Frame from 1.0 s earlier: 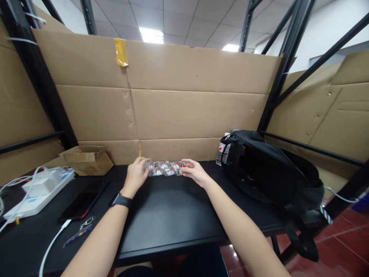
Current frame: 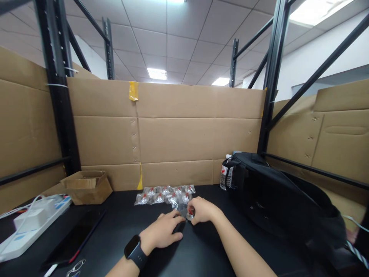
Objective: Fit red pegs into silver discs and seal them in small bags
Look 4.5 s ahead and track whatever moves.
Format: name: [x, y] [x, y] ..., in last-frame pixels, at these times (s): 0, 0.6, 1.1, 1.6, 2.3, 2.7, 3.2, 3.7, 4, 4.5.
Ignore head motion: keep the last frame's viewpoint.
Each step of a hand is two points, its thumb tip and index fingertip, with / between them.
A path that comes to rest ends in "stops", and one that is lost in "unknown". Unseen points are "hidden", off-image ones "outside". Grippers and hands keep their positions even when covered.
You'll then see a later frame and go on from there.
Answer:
silver disc with red peg: [191, 211] [189, 211] [187, 210] [192, 212] [184, 210] [182, 208] [181, 210] [179, 202] stops
small clear plastic bag: [180, 211] [181, 212] [180, 212] [181, 211] [181, 213] [181, 219] [182, 213] [178, 202] [178, 200] [176, 196]
left hand: [181, 236]/[188, 222] [180, 235]/[188, 221] [177, 240]/[187, 226] [177, 235]/[185, 221] [178, 236]/[187, 224] [175, 238]/[184, 229] [176, 215]/[176, 214] [171, 205]/[169, 196] [170, 201]/[169, 192] [170, 197]/[173, 192]
right hand: [195, 224]/[191, 215] [189, 222]/[187, 215] [187, 218]/[185, 211] [195, 223]/[191, 216] [189, 217]/[185, 207] [182, 218]/[181, 205] [186, 216]/[187, 211] [185, 207]/[187, 204] [185, 201]/[186, 190] [182, 198]/[179, 194]

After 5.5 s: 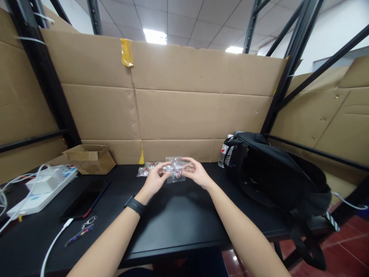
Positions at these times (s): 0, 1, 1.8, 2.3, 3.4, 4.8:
small clear plastic bag: [175, 170] [176, 174] [177, 181] [175, 177] stops
left hand: [171, 173]/[172, 164] [171, 176]/[172, 169] [171, 179]/[173, 178] [168, 182]/[171, 178] [147, 210]/[147, 196] [144, 204]/[142, 192]
right hand: [182, 174]/[181, 160] [180, 178]/[179, 171] [182, 178]/[180, 176] [182, 180]/[179, 175] [204, 203]/[204, 194] [207, 201]/[205, 193]

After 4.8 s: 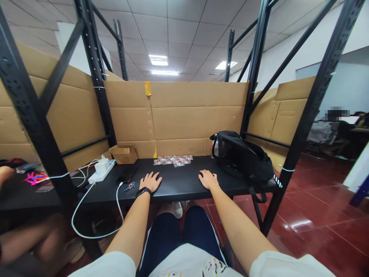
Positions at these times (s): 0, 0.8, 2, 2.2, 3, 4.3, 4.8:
silver disc with red peg: [178, 163] [178, 163] [179, 164] [177, 162] [183, 161] [184, 169] [184, 169]
small clear plastic bag: [178, 163] [178, 163] [176, 162] [176, 159] [183, 157] [148, 155] [149, 152]
left hand: [161, 178]/[158, 173] [161, 177]/[158, 172] [164, 160]/[166, 158] [172, 163]/[173, 161] [177, 168]/[178, 162] [151, 162]/[151, 159] [174, 161]/[174, 157]
right hand: [200, 175]/[200, 173] [198, 174]/[200, 172] [181, 169]/[175, 166] [181, 164]/[177, 164] [183, 154]/[184, 154] [190, 165]/[186, 162] [185, 158]/[185, 157]

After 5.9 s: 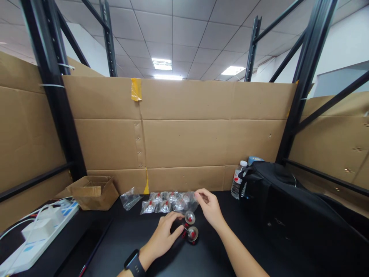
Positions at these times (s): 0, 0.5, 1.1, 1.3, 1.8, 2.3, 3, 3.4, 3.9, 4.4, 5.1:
small clear plastic bag: [191, 202] [181, 218] [128, 198] [129, 196] [131, 198] [131, 198] [131, 198] [131, 198] hidden hidden hidden
silver disc with red peg: [197, 197] [197, 197] [197, 197] [196, 197] [205, 199] [186, 211] [191, 218] hidden hidden hidden hidden
small clear plastic bag: [197, 197] [197, 197] [197, 197] [196, 197] [204, 198] [185, 212] [190, 202] [181, 203] [130, 195] [130, 198] [130, 198]
silver disc with red peg: [179, 205] [179, 205] [179, 205] [179, 205] [179, 205] hidden hidden hidden [180, 203] [208, 198] [186, 221]
small clear plastic bag: [179, 205] [179, 205] [179, 205] [179, 205] [179, 205] hidden hidden hidden [180, 203] [207, 198] [185, 221]
left hand: [183, 227]/[184, 218] [174, 219]/[179, 216] [132, 206]/[135, 198] [137, 207]/[136, 197] [162, 212]/[167, 203] [177, 218]/[177, 206] [174, 221]/[179, 205] [173, 218]/[181, 211] [130, 203]/[133, 199] [162, 208]/[166, 204] [183, 225]/[183, 216]
right hand: [196, 195]/[194, 198] [188, 202]/[187, 200] [197, 211]/[193, 201] [199, 208]/[195, 196] [206, 204]/[205, 201] [188, 222]/[187, 205] [192, 197]/[190, 199] [191, 197]/[188, 200] [182, 207]/[179, 207] [208, 202]/[207, 199] [185, 211]/[187, 214]

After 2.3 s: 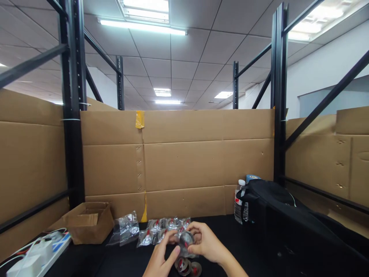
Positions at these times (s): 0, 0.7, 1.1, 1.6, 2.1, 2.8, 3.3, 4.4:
silver disc with red peg: [186, 240] [192, 249] hidden hidden hidden hidden hidden hidden
small clear plastic bag: [184, 241] [189, 227] [179, 229] [127, 223] [127, 227] [127, 227] [127, 227] hidden
silver disc with red peg: hidden hidden hidden [180, 231] [210, 224] [186, 253] [184, 246] hidden
small clear plastic bag: hidden hidden hidden [179, 231] [208, 224] [185, 252] [184, 246] [122, 228]
silver disc with red peg: hidden hidden hidden hidden [184, 223] [184, 223] [184, 223] [192, 222]
left hand: [177, 250]/[177, 234] [173, 254]/[178, 233] [172, 249]/[181, 241] [126, 233]/[129, 229] [160, 237]/[165, 233] [183, 259]/[183, 248] [182, 256]/[183, 249] [143, 231]/[144, 224]
right hand: [188, 253]/[186, 233] [191, 222]/[190, 224] [190, 222]/[187, 227] [182, 236]/[178, 237] [210, 229]/[209, 225] [185, 240]/[187, 244] [187, 232]/[188, 235] [187, 223]/[185, 227]

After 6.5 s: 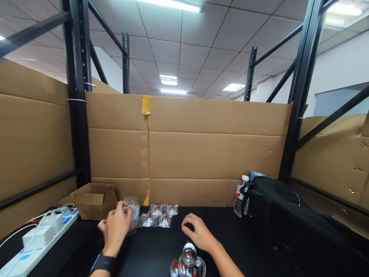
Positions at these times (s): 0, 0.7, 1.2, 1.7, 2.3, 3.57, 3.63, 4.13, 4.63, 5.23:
small clear plastic bag: [131, 209] [124, 218] [124, 218] hidden hidden hidden hidden hidden hidden hidden
silver disc with red peg: [164, 221] [170, 227] [175, 222] [188, 237] [189, 240] [188, 259] stops
small clear plastic bag: [164, 221] [171, 227] [175, 222] [189, 238] [190, 235] [144, 200] [134, 205] [120, 224] [125, 221] [125, 221]
small clear bag holding a pegged disc: [148, 220] [148, 220] [148, 220] [148, 220] [148, 220] [148, 220] [148, 220] [148, 220] [157, 226] [182, 225]
left hand: [129, 207]/[127, 205] [165, 235]/[175, 222] [170, 220]/[174, 214] [183, 230]/[183, 224] [188, 247]/[188, 226] [140, 207]/[144, 205] [129, 208]/[133, 206] [139, 212]/[141, 201] [152, 227]/[159, 219] [183, 233]/[183, 222]
right hand: [184, 226]/[182, 226] [186, 228]/[182, 227] [180, 230]/[177, 217] [189, 240]/[187, 230] [193, 224]/[193, 225] [185, 221]/[187, 210] [186, 221]/[187, 210] [186, 225]/[185, 214] [186, 228]/[183, 220] [186, 225]/[185, 224]

